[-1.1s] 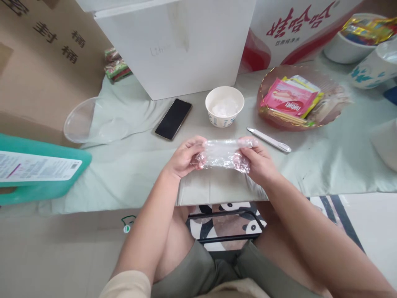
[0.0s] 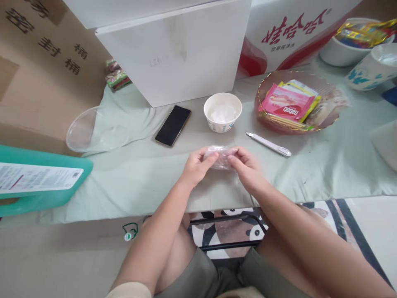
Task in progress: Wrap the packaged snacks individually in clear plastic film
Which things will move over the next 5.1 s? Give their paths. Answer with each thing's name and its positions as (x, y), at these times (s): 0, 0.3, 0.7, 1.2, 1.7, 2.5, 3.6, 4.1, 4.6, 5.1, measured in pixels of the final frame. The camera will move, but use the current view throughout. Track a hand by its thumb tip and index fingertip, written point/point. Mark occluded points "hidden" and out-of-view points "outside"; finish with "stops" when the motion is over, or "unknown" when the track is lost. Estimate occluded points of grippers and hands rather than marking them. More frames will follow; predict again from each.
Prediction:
clear plastic film: (220, 157) (189, 143) (233, 98) hidden hidden hidden hidden hidden hidden hidden
bundle of dark red snack packets: hidden hidden hidden hidden hidden (99, 63) (103, 67) (110, 83) (118, 107) (135, 102)
bundle of green and red snack packets: (118, 79) (118, 79) (118, 79) (118, 79) (118, 79) (118, 79) (118, 79) (124, 98) (128, 126) (124, 132)
left hand: (218, 153)/(221, 154) (189, 141)/(183, 143) (219, 110)/(226, 109) (222, 125)/(227, 124) unknown
right hand: (226, 157)/(229, 158) (230, 155)/(229, 153) (233, 156)/(230, 154) (232, 154)/(230, 155) (231, 153)/(229, 154) (221, 155)/(220, 155) (98, 71)/(96, 63) (106, 89)/(116, 80) (116, 117)/(126, 108) (141, 117)/(148, 98)

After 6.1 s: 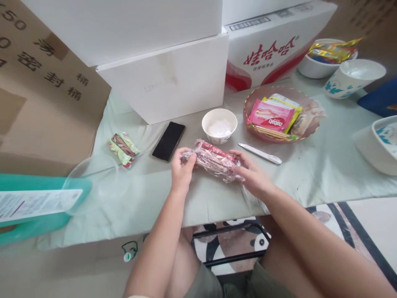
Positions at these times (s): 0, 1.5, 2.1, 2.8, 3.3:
clear plastic film: (214, 164) (186, 160) (213, 188) (185, 150) (201, 149)
bundle of dark red snack packets: (215, 160) (213, 164) (212, 168) (210, 162) (218, 155)
left hand: (198, 153)/(191, 152) (181, 162)/(177, 160) (190, 163)/(183, 171) (175, 157)/(175, 170) (183, 146)/(198, 151)
right hand: (231, 167)/(228, 153) (235, 153)/(231, 150) (222, 180)/(215, 183) (216, 177)/(210, 151) (222, 169)/(218, 151)

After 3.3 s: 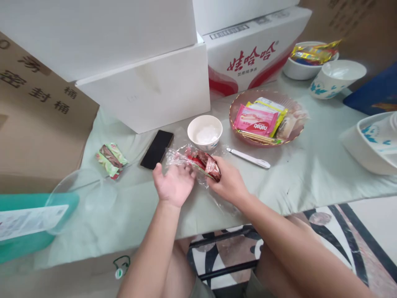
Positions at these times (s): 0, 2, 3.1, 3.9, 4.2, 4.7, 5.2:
clear plastic film: (183, 159) (194, 178) (180, 172) (199, 194) (203, 192) (192, 186) (197, 201)
bundle of dark red snack packets: (203, 163) (314, 77) (281, 101) stops
left hand: (163, 158)/(181, 161) (163, 178)/(162, 183) (152, 181)/(155, 181) (163, 211)/(169, 198) (161, 215)/(165, 193) (152, 212)/(153, 193) (165, 238)/(163, 226)
right hand: (209, 177)/(205, 159) (273, 126)/(265, 121) (196, 227)/(188, 211) (227, 178)/(224, 168) (230, 253)/(212, 225) (230, 226)/(226, 217) (232, 223)/(236, 223)

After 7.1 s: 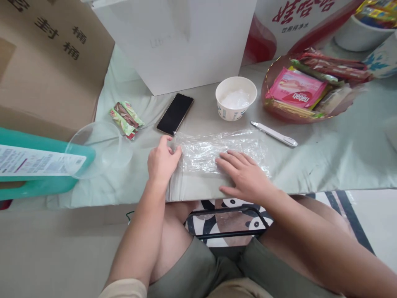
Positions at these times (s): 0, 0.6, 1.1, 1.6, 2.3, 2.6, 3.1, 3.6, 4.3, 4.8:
clear plastic film: (217, 154) (220, 219) (232, 171) (227, 164) (221, 159) (221, 151) (221, 156) (224, 149) (221, 156) hidden
left hand: (179, 148)/(174, 143) (162, 138)/(162, 143) (208, 173)/(219, 142) (211, 150)/(216, 143) (195, 140)/(210, 140) (211, 152)/(213, 147) (200, 149)/(201, 145) (200, 145)/(196, 139) (220, 152)/(220, 148) (206, 138)/(205, 141)
right hand: (222, 183)/(215, 162) (226, 227)/(225, 232) (237, 141)/(243, 143) (239, 146)/(243, 150) (236, 143)/(237, 137) (232, 146)/(237, 136) (238, 145)/(239, 143) (234, 148)/(242, 139) (226, 156)/(229, 150) (227, 101)/(229, 94)

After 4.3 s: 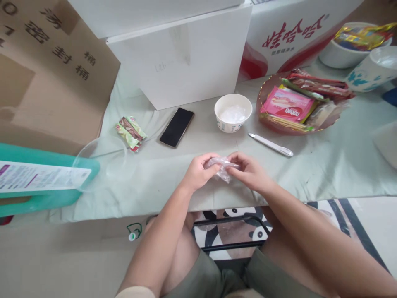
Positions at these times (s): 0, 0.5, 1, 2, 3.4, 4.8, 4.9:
bundle of green and red snack packets: (131, 133) (131, 133) (131, 133) (222, 157) (200, 144) (215, 167) (215, 167)
clear plastic film: hidden hidden hidden (216, 153) (198, 140) (197, 152) (197, 153)
white utility knife: (271, 145) (271, 145) (271, 145) (271, 145) (222, 163) (268, 152) (268, 152)
left hand: (221, 164)/(221, 160) (208, 151)/(207, 154) (194, 156)/(193, 159) (204, 151)/(209, 149) (199, 145)/(180, 129) (187, 150)/(184, 143) (185, 151)/(182, 143)
right hand: (227, 167)/(229, 162) (226, 115)/(228, 110) (151, 123)/(149, 120) (223, 156)/(216, 162) (220, 167)/(226, 166) (240, 173)/(235, 174) (243, 173)/(233, 172)

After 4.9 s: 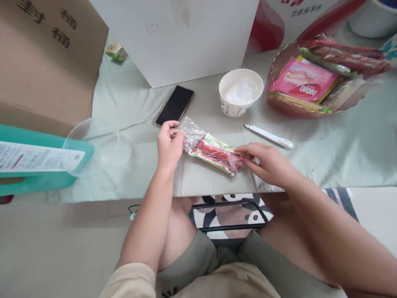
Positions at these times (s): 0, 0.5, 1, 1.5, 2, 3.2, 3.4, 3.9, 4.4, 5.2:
bundle of green and red snack packets: (214, 152) (215, 144) (217, 143) (219, 149) (219, 149) (213, 147) (216, 142) (231, 126) (230, 144) (392, 62)
clear plastic film: (195, 136) (214, 144) (211, 144) (218, 168) (219, 173) (194, 164) (193, 157) (207, 127) (202, 116) (202, 130)
left hand: (182, 134)/(179, 125) (175, 136)/(173, 135) (175, 132)/(175, 137) (192, 171)/(191, 176) (182, 156)/(172, 145) (167, 126)/(185, 142) (168, 119)/(194, 132) (165, 117)/(203, 122) (207, 141)/(201, 148) (181, 120)/(177, 138)
right hand: (244, 158)/(233, 157) (267, 139)/(261, 137) (254, 144)/(248, 146) (253, 179)/(247, 181) (251, 153)/(263, 126) (216, 162)/(208, 131) (216, 162)/(214, 121) (228, 139)/(229, 117) (227, 134)/(209, 138) (316, 97)/(347, 66)

